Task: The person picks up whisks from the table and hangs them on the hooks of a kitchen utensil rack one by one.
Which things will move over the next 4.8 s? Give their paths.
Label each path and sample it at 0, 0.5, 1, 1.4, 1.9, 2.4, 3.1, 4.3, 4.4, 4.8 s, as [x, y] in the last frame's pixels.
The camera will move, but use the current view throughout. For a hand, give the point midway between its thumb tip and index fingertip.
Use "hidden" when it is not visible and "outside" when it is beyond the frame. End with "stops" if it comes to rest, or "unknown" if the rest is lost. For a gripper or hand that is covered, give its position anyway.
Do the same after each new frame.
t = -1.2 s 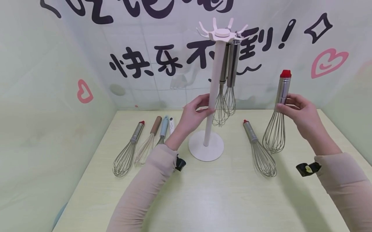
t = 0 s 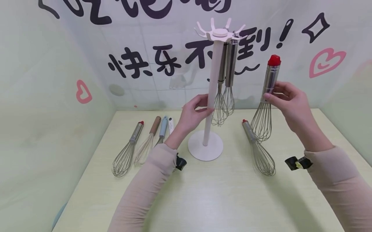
large steel whisk with red cap: [266, 99] [265, 91] [265, 86] [264, 82] [260, 80] [257, 80] [253, 82] [244, 81] stops
right hand: [261, 91] [259, 84] [259, 79] [258, 74] [253, 73] [249, 72] [245, 74] [239, 76] stops

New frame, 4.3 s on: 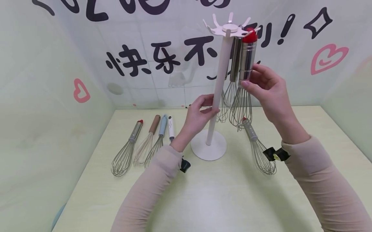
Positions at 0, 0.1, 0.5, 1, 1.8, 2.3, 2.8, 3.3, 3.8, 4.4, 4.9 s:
large steel whisk with red cap: [245, 79] [244, 79] [243, 79] [244, 78] [237, 78] stops
right hand: [239, 74] [239, 74] [238, 74] [238, 76] [242, 86] [245, 102] [248, 115] [249, 124] [247, 128] [246, 131] [246, 132]

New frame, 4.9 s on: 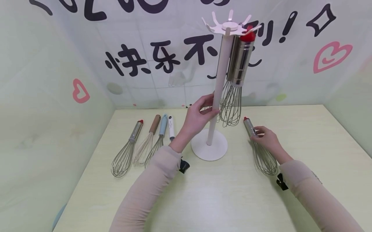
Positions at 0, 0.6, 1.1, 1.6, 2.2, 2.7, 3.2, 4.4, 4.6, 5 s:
medium steel whisk with red cap: [257, 144] [258, 145] [261, 140] [263, 135] [267, 130] [267, 123] [265, 119] [270, 107] [271, 104] [273, 96]
right hand: [247, 132] [247, 132] [252, 127] [254, 122] [257, 116] [258, 109] [257, 104] [262, 96] [264, 91] [265, 80]

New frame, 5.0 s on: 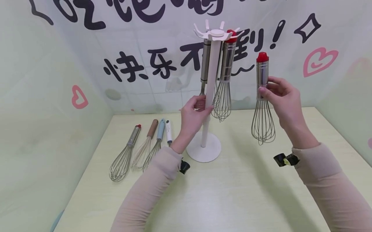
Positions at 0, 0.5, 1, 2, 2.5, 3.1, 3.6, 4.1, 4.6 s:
medium steel whisk with red cap: [262, 98] [259, 85] [257, 80] [247, 81] [238, 82] [233, 81] [231, 82] stops
left hand: [205, 102] [204, 102] [203, 103] [203, 103] [203, 104] [203, 104] [203, 104] [201, 105] [197, 106]
right hand: [256, 83] [253, 73] [249, 67] [238, 67] [231, 70] [227, 72] [226, 74] [226, 73] [231, 60]

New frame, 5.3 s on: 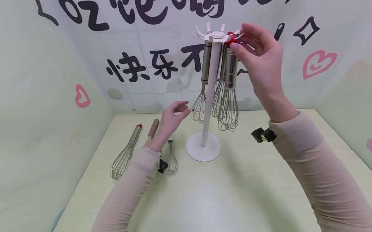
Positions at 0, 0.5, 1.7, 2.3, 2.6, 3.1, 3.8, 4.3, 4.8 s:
steel whisk with red cap: [128, 151] [128, 151] [128, 151] [130, 149] [130, 149] [129, 148] [129, 139] [132, 128] [140, 118]
left hand: [184, 106] [168, 106] [130, 127] [130, 135] [130, 136] [127, 135] [127, 126] [131, 115] [139, 103]

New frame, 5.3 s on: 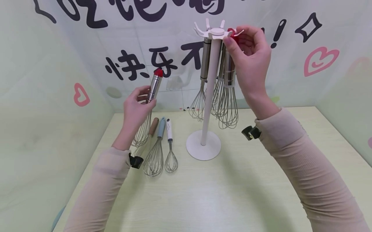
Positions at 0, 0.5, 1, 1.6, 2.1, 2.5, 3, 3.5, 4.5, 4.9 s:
steel whisk with red cap: [148, 107] [158, 98] [167, 87] [174, 77] [180, 72] [180, 71] [172, 68] [165, 65] [175, 70] [186, 74]
left hand: [148, 93] [155, 85] [164, 75] [171, 64] [178, 58] [179, 58] [174, 56] [171, 52] [179, 59] [185, 63]

